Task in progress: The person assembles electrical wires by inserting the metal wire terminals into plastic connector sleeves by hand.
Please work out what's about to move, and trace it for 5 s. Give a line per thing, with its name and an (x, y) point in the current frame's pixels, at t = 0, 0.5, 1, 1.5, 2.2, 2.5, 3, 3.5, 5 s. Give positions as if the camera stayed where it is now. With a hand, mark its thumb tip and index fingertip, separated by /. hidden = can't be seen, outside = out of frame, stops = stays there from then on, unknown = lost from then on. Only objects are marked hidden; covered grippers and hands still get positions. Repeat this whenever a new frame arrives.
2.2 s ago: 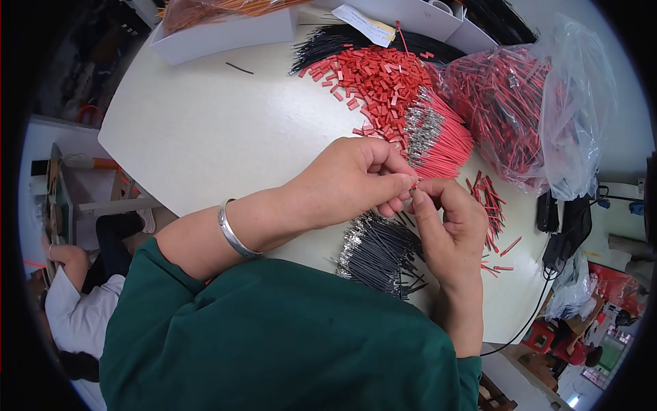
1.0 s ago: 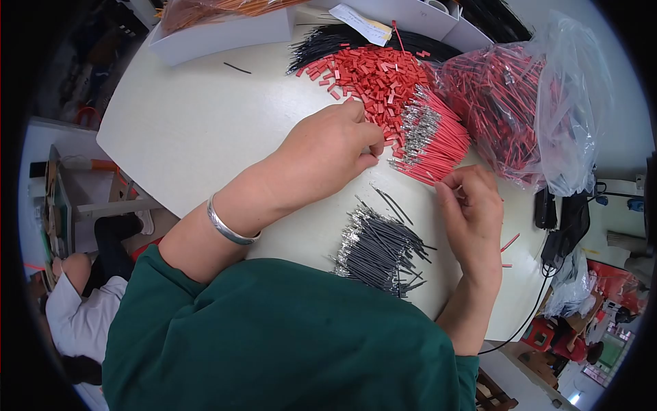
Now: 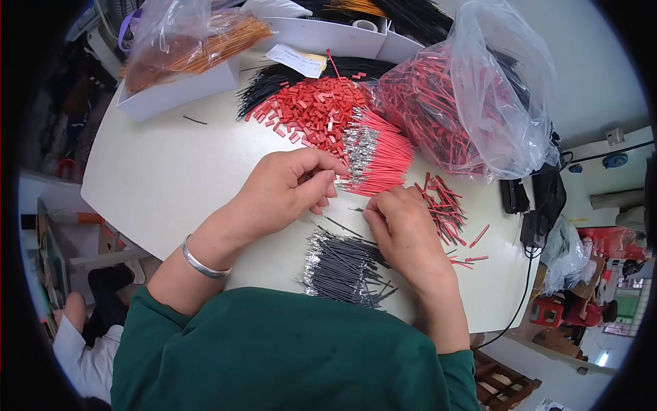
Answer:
red connector sleeve: (338, 178) (341, 186) (344, 189) (344, 189) (345, 188) (346, 190) (347, 195) (358, 195) (360, 200)
red and black wire pair: (359, 210) (364, 201) (362, 199) (359, 200) (358, 196) (355, 197) (357, 199) (363, 198) (364, 204)
left hand: (331, 176)/(345, 174) (334, 188)/(351, 184) (340, 179)/(348, 190) (342, 181)/(346, 187) (342, 176)/(343, 183) (344, 180)/(346, 185) (342, 190)/(351, 187) (346, 195)/(354, 189) (350, 199)/(355, 202)
right hand: (373, 214)/(376, 212) (371, 206)/(378, 205) (369, 204)/(376, 206) (365, 202)/(376, 205) (368, 200)/(374, 204) (363, 203)/(370, 206) (362, 203)/(372, 204) (365, 201)/(373, 204) (365, 209)/(368, 210)

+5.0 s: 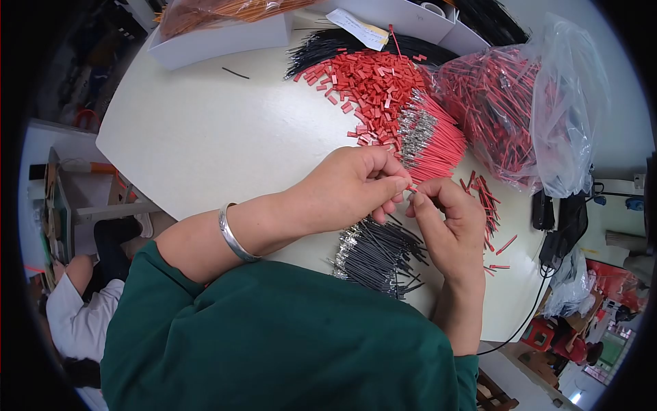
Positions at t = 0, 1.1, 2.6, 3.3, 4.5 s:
red and black wire pair: hidden hidden hidden (400, 187) (422, 179)
left hand: (403, 184)/(405, 188) (364, 161)/(374, 153) (377, 193)/(379, 184) (361, 152)/(361, 146) (384, 155)/(397, 153)
right hand: (416, 197)/(418, 199) (419, 187)/(423, 182) (415, 205)/(421, 200) (407, 198)/(416, 198) (433, 191)/(441, 191)

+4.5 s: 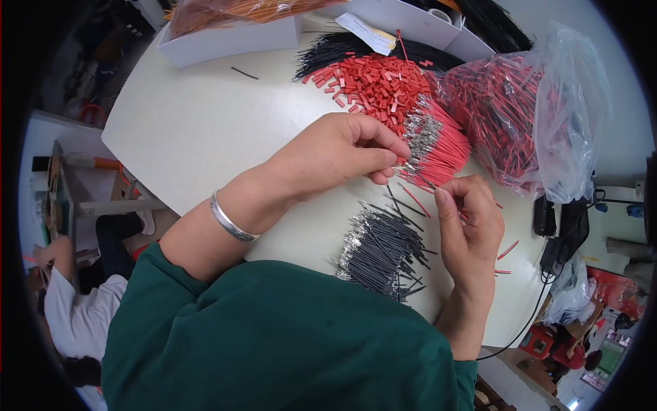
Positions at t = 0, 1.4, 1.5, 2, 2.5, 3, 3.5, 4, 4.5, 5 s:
red connector sleeve: (399, 161) (402, 162) (402, 162) (407, 184) (407, 187) (410, 190) (411, 188) (411, 190) (454, 215) hidden
red and black wire pair: (427, 182) (424, 192) (424, 191) (414, 193) (414, 193) (414, 196) (414, 192) (414, 195) (484, 220) hidden
left hand: (390, 157)/(403, 156) (402, 164)/(410, 152) (402, 164)/(409, 151) (406, 180)/(414, 163) (407, 183)/(415, 166) (408, 181)/(415, 170) (405, 187)/(406, 188) (406, 189)/(407, 188) (381, 156)/(384, 150) (367, 146)/(368, 140)
right hand: (438, 194)/(445, 194) (434, 201)/(441, 204) (436, 200)/(443, 202) (418, 197)/(423, 198) (417, 196)/(418, 200) (417, 200)/(418, 199) (413, 197)/(414, 194) (414, 198)/(414, 197) (462, 207)/(467, 205) (409, 212)/(419, 209)

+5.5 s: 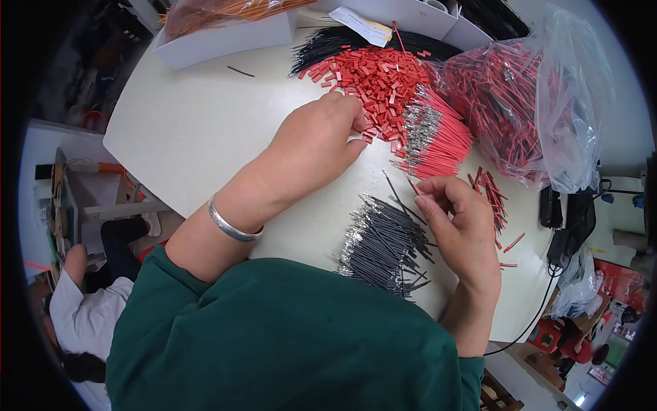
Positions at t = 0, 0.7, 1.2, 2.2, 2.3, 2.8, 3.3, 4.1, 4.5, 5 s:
red connector sleeve: hidden hidden (404, 167) (404, 174) (406, 174) (404, 180) (406, 177) (407, 182) (409, 182) hidden
left hand: (359, 141)/(353, 125) (367, 150)/(361, 139) (401, 160)/(405, 157) (404, 168)/(403, 162) (405, 165)/(404, 159) (404, 174)/(407, 165) (404, 171)/(406, 163) (401, 178)/(405, 169) (401, 180)/(406, 166) (380, 148)/(380, 145)
right hand: (421, 202)/(426, 196) (424, 194)/(430, 193) (427, 193)/(434, 197) (422, 195)/(429, 197) (422, 195)/(428, 196) (419, 201)/(426, 201) (417, 195)/(421, 191) (412, 194)/(415, 188) (411, 190)/(414, 187) (443, 192)/(447, 186)

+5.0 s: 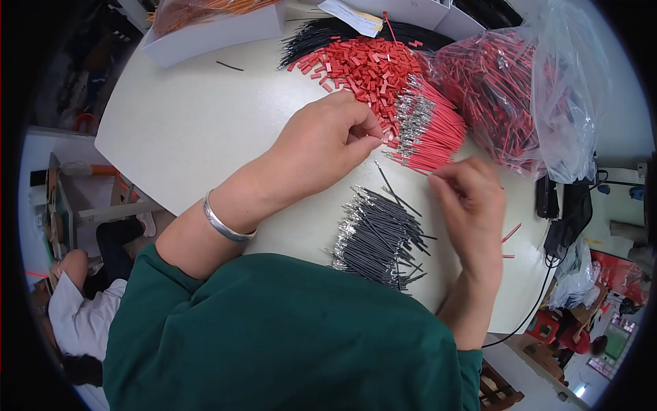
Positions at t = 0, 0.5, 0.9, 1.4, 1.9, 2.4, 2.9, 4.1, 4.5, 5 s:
red connector sleeve: hidden hidden hidden hidden hidden (399, 149) (404, 159) (401, 158) stops
red wire with metal terminal: (419, 172) (399, 185) (405, 188) (404, 184) (422, 161) (420, 162) (414, 165) (415, 168) stops
left hand: (372, 139)/(371, 136) (353, 124)/(350, 120) (338, 115)/(335, 112) (358, 135)/(357, 127) (349, 132)/(354, 125) (393, 145)/(398, 148) (400, 164)/(401, 159) (397, 150)/(402, 150) (396, 150)/(401, 153) (397, 159)/(399, 158)
right hand: (437, 183)/(441, 176) (418, 196)/(425, 192) (416, 205)/(424, 200) (420, 195)/(426, 194) (427, 178)/(428, 168) (423, 174)/(428, 175) (415, 177)/(424, 176) (421, 176)/(428, 182) stops

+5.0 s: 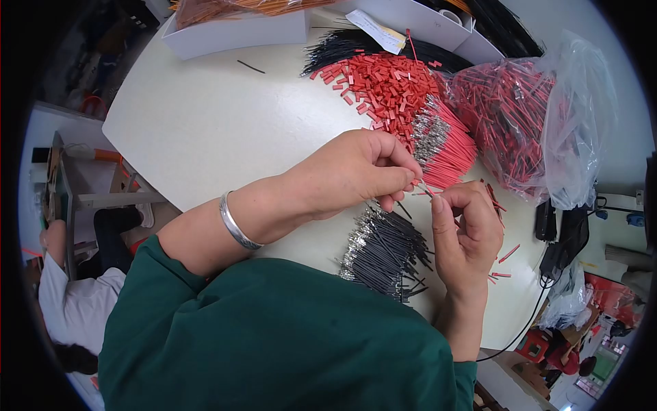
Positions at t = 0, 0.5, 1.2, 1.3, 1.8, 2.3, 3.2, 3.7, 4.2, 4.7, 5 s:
red wire with metal terminal: (420, 194) (420, 194) hidden hidden hidden hidden (417, 190) (394, 191) (422, 183) stops
black wire with metal terminal: (403, 210) (403, 210) (403, 210) (403, 210) (403, 210) (403, 210) (403, 210) (392, 191) (424, 188) stops
red connector sleeve: hidden hidden hidden hidden hidden hidden hidden hidden (406, 161) (411, 175) (412, 178)
left hand: (414, 178)/(415, 177) (416, 176)/(416, 183) (417, 176)/(411, 187) (414, 175)/(411, 185) (414, 181)/(412, 187) (415, 186)/(415, 187) (361, 123)/(357, 120) (361, 130)/(354, 124) (396, 157)/(398, 156) (408, 164)/(411, 163) (410, 171)/(412, 166)
right hand: (434, 199)/(442, 205) (432, 197)/(440, 201) (437, 200)/(443, 202) (435, 203)/(443, 205) (427, 202)/(431, 198) (422, 199)/(424, 195) (430, 199)/(435, 195) (406, 202)/(414, 202) (423, 198)/(426, 193) (423, 201)/(430, 202) (423, 201)/(432, 202)

